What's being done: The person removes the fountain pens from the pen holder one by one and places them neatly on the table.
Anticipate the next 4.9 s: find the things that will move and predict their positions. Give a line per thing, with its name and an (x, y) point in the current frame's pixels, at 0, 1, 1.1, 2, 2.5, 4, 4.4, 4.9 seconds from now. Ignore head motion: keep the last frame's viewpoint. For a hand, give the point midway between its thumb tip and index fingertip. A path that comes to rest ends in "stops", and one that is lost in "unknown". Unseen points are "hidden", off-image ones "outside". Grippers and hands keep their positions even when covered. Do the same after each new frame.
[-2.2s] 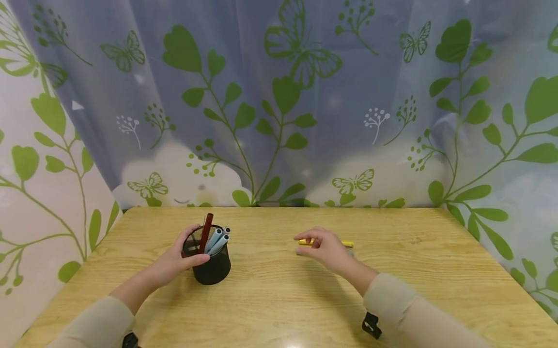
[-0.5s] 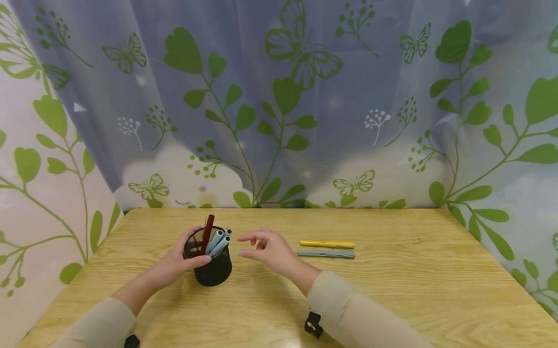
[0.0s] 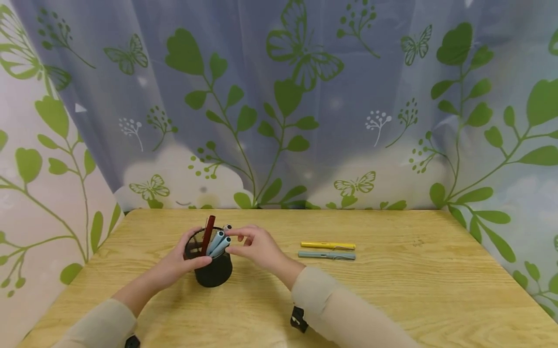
light blue fountain pen: (219, 249) (227, 243) (228, 245) (250, 246) (278, 243) (324, 259) stops
right hand: (229, 238) (243, 234) (246, 237) (277, 246) (302, 244) (342, 258) (345, 259) (346, 261)

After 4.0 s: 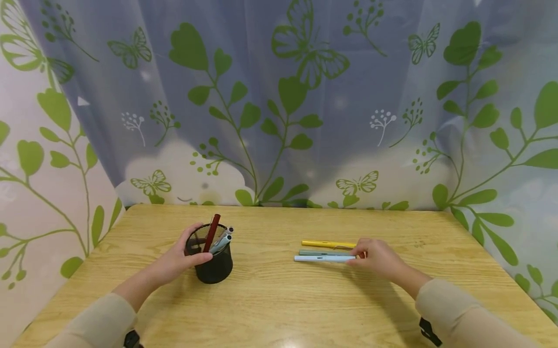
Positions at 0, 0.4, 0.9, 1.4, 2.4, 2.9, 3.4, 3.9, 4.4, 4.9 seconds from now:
right hand: (343, 257) (346, 258) (347, 261) (349, 259) (318, 241) (287, 242) (266, 242) (254, 238) (235, 238) (227, 238)

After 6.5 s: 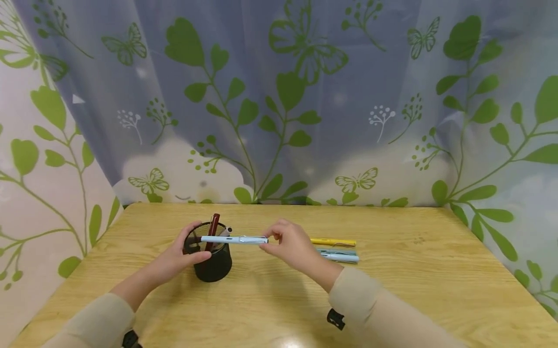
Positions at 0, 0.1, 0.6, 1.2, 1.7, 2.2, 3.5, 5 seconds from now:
light blue fountain pen: (235, 240) (237, 240) (249, 246) (284, 253) (298, 257) (314, 261) (323, 263) (319, 268)
right hand: (262, 239) (263, 242) (278, 246) (308, 252) (321, 256) (336, 259) (351, 264) (343, 256)

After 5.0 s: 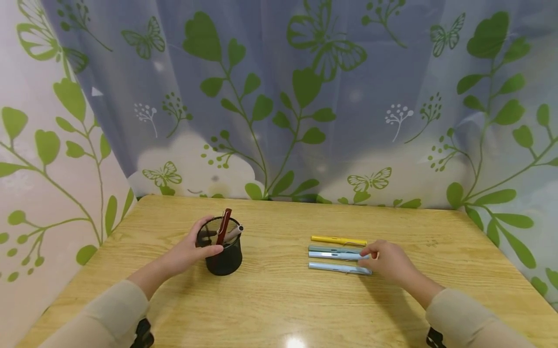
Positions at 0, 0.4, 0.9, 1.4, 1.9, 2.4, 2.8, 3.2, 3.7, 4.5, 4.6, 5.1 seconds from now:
pale pinkish-grey fountain pen: (229, 237) (229, 237) (229, 237) (229, 237) (229, 237) (229, 237) (229, 237) (229, 237) (232, 233) (242, 230) (243, 229) (250, 230)
right hand: (354, 256) (346, 252) (326, 241) (305, 239) (283, 238) (261, 234) (243, 231) (237, 228) (244, 223) (262, 230) (264, 230) (272, 232)

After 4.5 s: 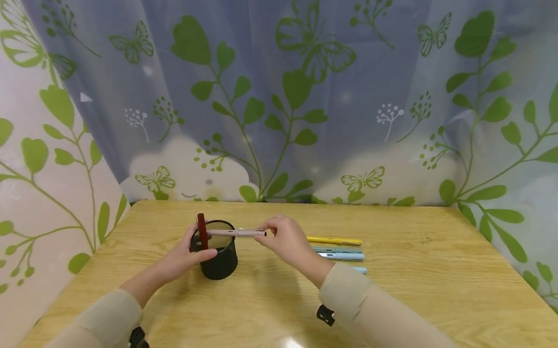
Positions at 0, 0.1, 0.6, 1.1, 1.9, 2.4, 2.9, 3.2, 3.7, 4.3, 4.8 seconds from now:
pale pinkish-grey fountain pen: (236, 233) (237, 233) (245, 233) (247, 235) (257, 237) (272, 240) (286, 244) (295, 247) (309, 249) (333, 256) (334, 259)
right hand: (257, 233) (259, 233) (267, 234) (269, 236) (282, 236) (296, 239) (308, 243) (317, 246) (330, 248) (351, 253) (351, 255)

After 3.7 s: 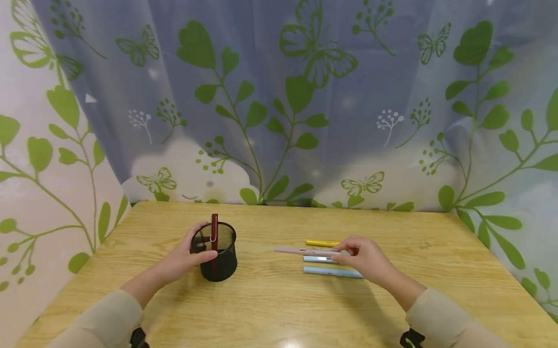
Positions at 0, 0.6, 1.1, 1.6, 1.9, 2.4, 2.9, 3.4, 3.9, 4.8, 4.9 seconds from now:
pale pinkish-grey fountain pen: (309, 251) (332, 259) (333, 262) stops
right hand: (330, 251) (351, 257) (350, 259) (353, 261) (355, 264) (357, 260) (328, 248) (304, 241) (263, 227) (221, 213) (216, 213)

